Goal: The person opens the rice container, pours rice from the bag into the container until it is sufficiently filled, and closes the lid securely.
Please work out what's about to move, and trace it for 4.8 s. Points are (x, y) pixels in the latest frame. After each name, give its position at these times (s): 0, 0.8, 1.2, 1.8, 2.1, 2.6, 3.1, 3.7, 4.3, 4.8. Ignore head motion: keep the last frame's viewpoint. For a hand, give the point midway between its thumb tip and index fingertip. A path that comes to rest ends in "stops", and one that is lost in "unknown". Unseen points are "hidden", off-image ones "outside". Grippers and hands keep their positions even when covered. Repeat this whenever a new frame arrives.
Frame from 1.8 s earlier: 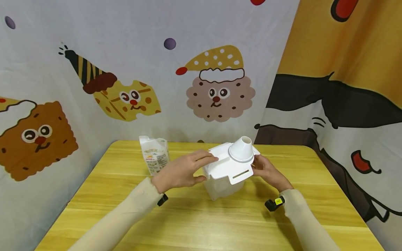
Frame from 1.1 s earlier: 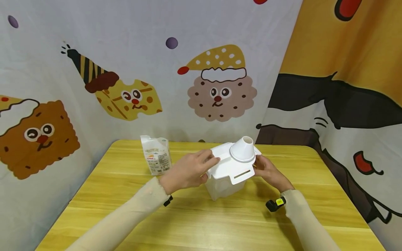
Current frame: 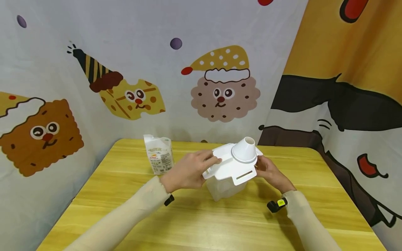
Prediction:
white container lid with cone cup: (236, 162) (236, 162) (235, 162) (235, 162) (235, 162) (235, 161) (235, 159) (222, 150) (202, 155) (189, 166)
left hand: (214, 169) (222, 168) (227, 160) (227, 160) (222, 160) (222, 161) (223, 158) (213, 148) (191, 155) (178, 168)

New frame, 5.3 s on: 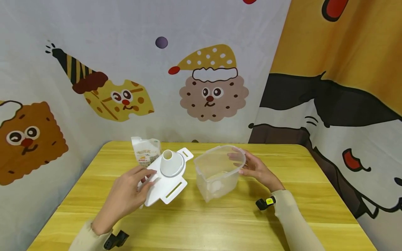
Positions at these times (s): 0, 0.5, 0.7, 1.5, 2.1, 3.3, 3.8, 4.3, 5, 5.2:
white container lid with cone cup: (166, 178) (169, 190) (169, 195) (168, 201) stops
white printed rice bag: (146, 151) (146, 151) (146, 151) (146, 151) (146, 151) (146, 160) stops
left hand: (154, 180) (159, 191) (160, 194) (163, 198) (149, 177) (148, 162) (148, 162) (149, 161) stops

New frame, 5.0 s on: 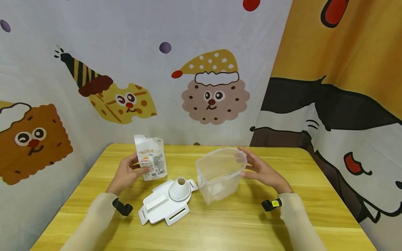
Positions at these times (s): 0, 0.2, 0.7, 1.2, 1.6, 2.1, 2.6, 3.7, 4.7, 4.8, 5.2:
white printed rice bag: (151, 158) (150, 156) (147, 153) (151, 149) (155, 149) (155, 148) (158, 150) (170, 159) (172, 161) (172, 161) (176, 161)
left hand: (151, 161) (149, 161) (147, 158) (149, 157) (152, 157) (152, 156) (154, 159) (165, 161) (165, 163) (166, 162) (170, 160)
right hand: (241, 161) (244, 159) (240, 155) (232, 152) (211, 154) (190, 156) (176, 157) (175, 165) (177, 167) stops

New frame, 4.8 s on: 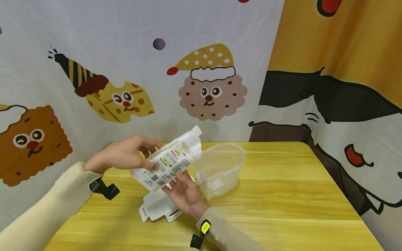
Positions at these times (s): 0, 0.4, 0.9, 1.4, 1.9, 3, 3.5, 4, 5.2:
white printed rice bag: (169, 159) (173, 159) (174, 159) (176, 159) (178, 159) (179, 156) stops
left hand: (162, 160) (166, 158) (169, 157) (171, 156) (173, 154) (176, 152) (176, 151) stops
right hand: (175, 165) (176, 165) (177, 164) (178, 164) (179, 164) (181, 162) stops

